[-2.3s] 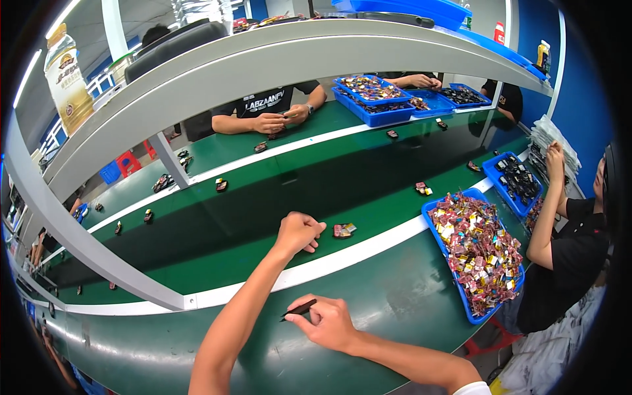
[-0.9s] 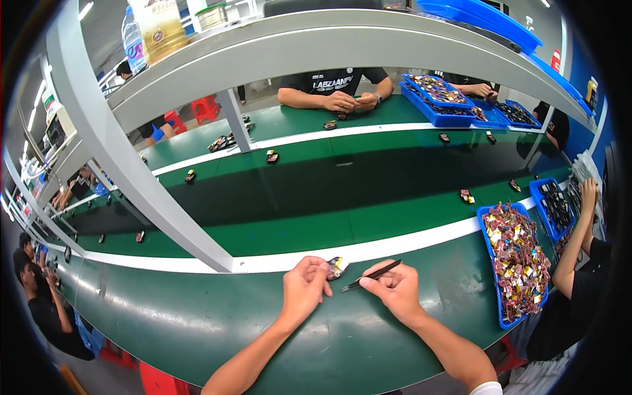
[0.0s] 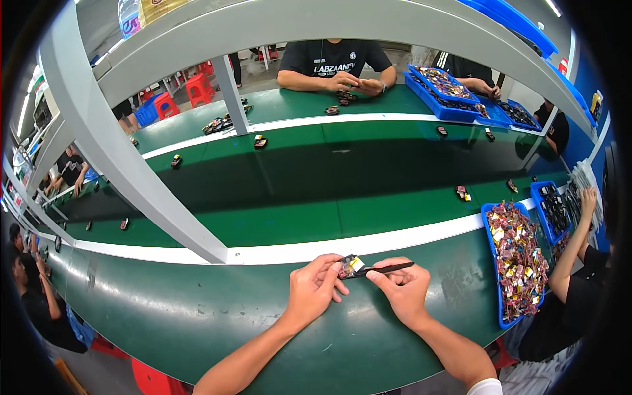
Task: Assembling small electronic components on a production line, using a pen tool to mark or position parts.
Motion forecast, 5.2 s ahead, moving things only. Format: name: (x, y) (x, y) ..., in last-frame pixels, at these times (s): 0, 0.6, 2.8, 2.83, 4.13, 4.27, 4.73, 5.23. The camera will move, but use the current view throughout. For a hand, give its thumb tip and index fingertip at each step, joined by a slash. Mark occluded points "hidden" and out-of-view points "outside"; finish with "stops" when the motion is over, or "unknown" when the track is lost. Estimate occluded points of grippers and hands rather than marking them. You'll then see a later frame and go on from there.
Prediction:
black tweezers: (380, 270) (386, 267) (388, 278) (388, 278) (382, 289) (377, 291) (379, 279) (374, 281)
black shell with circuit board and battery: (351, 266) (357, 271) (359, 274) (359, 275) (357, 275) (352, 277) (277, 205) (256, 213)
black shell with circuit board and battery: (462, 194) (462, 194) (462, 194) (462, 194) (462, 194) (462, 194) (462, 194) (391, 207)
left hand: (338, 265)/(344, 259) (345, 270)/(350, 263) (350, 273)/(356, 264) (350, 273)/(356, 264) (354, 273)/(356, 267) (352, 273)/(354, 268) (281, 196)/(275, 193) (403, 196)/(399, 193)
right hand: (371, 275)/(377, 267) (375, 271)/(378, 265) (373, 281)/(379, 278) (373, 281)/(379, 278) (370, 287)/(371, 287) (366, 288)/(368, 288) (366, 278)/(373, 274) (365, 281)/(370, 277)

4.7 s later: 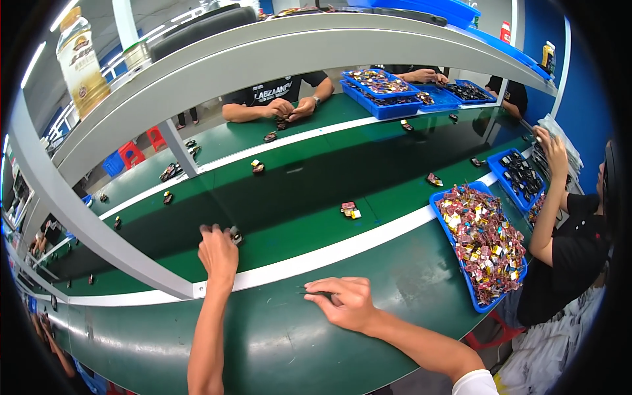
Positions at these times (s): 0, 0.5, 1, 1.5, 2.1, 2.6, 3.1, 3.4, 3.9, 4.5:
black tweezers: (322, 292) (319, 294) (319, 294) (318, 295) (333, 279) (332, 285) (335, 281) (336, 279) (339, 283) (337, 286)
black shell with circuit board and battery: (235, 237) (218, 248) stops
black shell with circuit board and battery: (350, 210) (349, 211) (345, 215) (331, 221) (281, 288) stops
left hand: (228, 230)/(223, 228) (346, 206)/(342, 204) (341, 204)/(334, 206) (321, 215)/(320, 219) (290, 282)/(292, 278) (293, 284)/(295, 281) (294, 284)/(298, 279) stops
right hand: (310, 292)/(313, 289) (311, 296)/(313, 292) (313, 295)/(315, 291) (311, 297)/(314, 293) (321, 285)/(325, 278) (321, 290)/(325, 283) (325, 288)/(328, 280) (326, 285)/(329, 279) (323, 290)/(328, 285) (321, 291)/(326, 286)

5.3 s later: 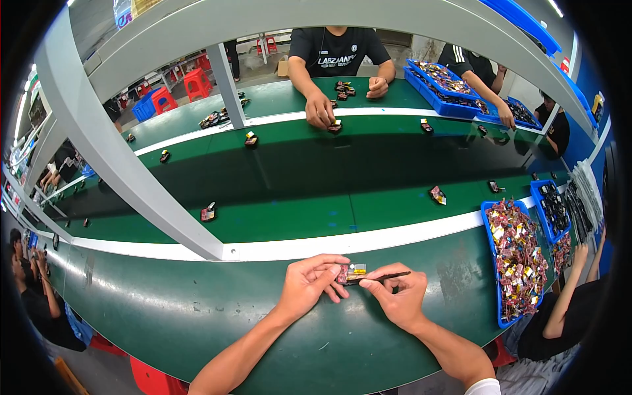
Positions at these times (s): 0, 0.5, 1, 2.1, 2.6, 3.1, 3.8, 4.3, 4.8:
black tweezers: (381, 277) (381, 279) (376, 294) (380, 278) (378, 295) (384, 291) (375, 284) (372, 279) (370, 281)
black shell with circuit board and battery: (352, 274) (351, 272) (351, 276) (351, 267) (346, 272) (346, 272) (350, 272) (304, 241) (265, 213)
black shell with circuit board and battery: (437, 196) (437, 196) (437, 196) (437, 196) (437, 196) (437, 196) (437, 196) (437, 196) (386, 205)
left hand: (337, 268)/(346, 261) (338, 268)/(347, 259) (347, 272)/(348, 266) (347, 273)/(349, 256) (345, 269)/(347, 260) (353, 266)/(351, 258) (344, 266)/(343, 259) (297, 184)/(290, 179) (370, 196)/(362, 195)
right hand: (365, 279)/(370, 275) (364, 281)/(371, 277) (358, 290)/(359, 291) (364, 279)/(369, 275) (363, 286)/(361, 290) (365, 282)/(368, 285) (362, 281)/(367, 281) stops

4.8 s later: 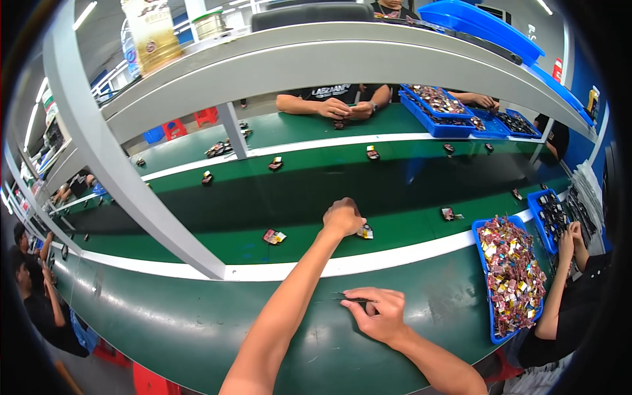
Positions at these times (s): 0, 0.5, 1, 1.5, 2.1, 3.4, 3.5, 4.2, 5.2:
black tweezers: (357, 300) (361, 292) (374, 287) (368, 289) (369, 286) (371, 296) (371, 296) (370, 295) (363, 313)
black shell with circuit board and battery: (364, 231) (322, 282) (327, 289) (333, 290) (335, 290) (341, 293) stops
left hand: (362, 221)/(355, 220) (324, 267)/(325, 269) (325, 280)/(328, 278) (332, 286)/(332, 282) (332, 289)/(333, 281) (330, 288)/(335, 283) (330, 288)/(335, 283) (330, 289)/(335, 285) (334, 294)/(336, 285)
right hand: (346, 301)/(352, 297) (352, 295)/(358, 293) (362, 291)/(369, 285) (355, 294)/(362, 288) (355, 290)/(361, 285) (354, 298)/(359, 294) (354, 298)/(359, 294) (354, 299)/(360, 294) (346, 308)/(347, 309)

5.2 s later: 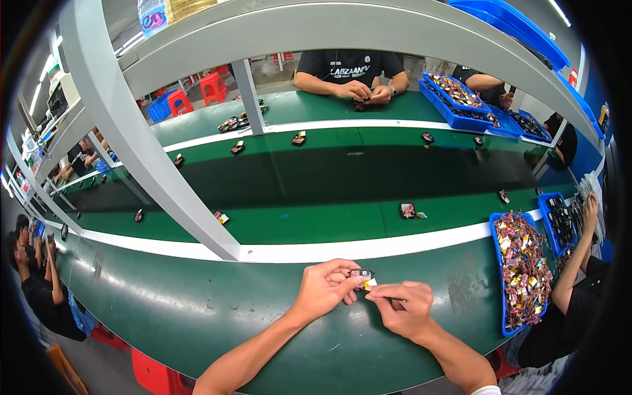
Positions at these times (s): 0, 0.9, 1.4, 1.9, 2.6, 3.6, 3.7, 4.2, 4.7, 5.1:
black tweezers: (391, 299) (382, 286) (388, 281) (400, 276) (397, 275) (401, 279) (394, 282) (400, 273) stops
black shell with circuit board and battery: (363, 279) (293, 212) stops
black shell with circuit board and battery: (410, 210) (410, 210) (394, 221) (369, 282) (363, 277) (359, 273) (357, 273) (363, 272) (365, 275) (368, 276)
left hand: (359, 279)/(360, 270) (364, 194)/(359, 188) (385, 210)/(377, 213) (363, 269)/(361, 268) (360, 268)/(359, 267) (356, 266)/(355, 261) (355, 264)/(354, 261) (361, 268)/(358, 261) stops
right hand: (373, 293)/(375, 294) (371, 286)/(377, 283) (378, 283)/(385, 280) (382, 281)/(387, 275) (384, 280)/(391, 275) (387, 282)/(393, 276) (382, 284)/(388, 280) (386, 277)/(393, 271) stops

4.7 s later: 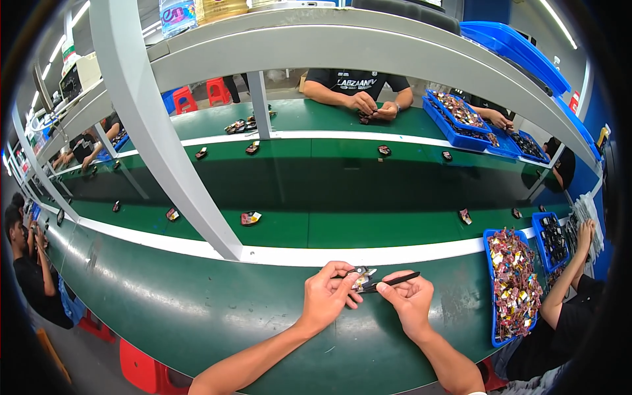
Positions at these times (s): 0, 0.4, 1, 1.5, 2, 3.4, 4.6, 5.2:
black tweezers: (393, 281) (393, 280) (395, 282) (395, 284) (394, 283) (389, 291) (390, 292) (388, 305)
left hand: (355, 275)/(353, 269) (356, 279)/(354, 271) (358, 279)/(359, 270) (358, 280)/(364, 273) (360, 283)/(366, 276) (354, 279)/(362, 280) stops
right hand: (381, 285)/(386, 279) (382, 285)/(386, 278) (383, 286)/(387, 279) (379, 287)/(386, 283) (378, 288)/(384, 283) (376, 295)/(382, 291) (377, 294)/(382, 291) (376, 302)/(376, 304)

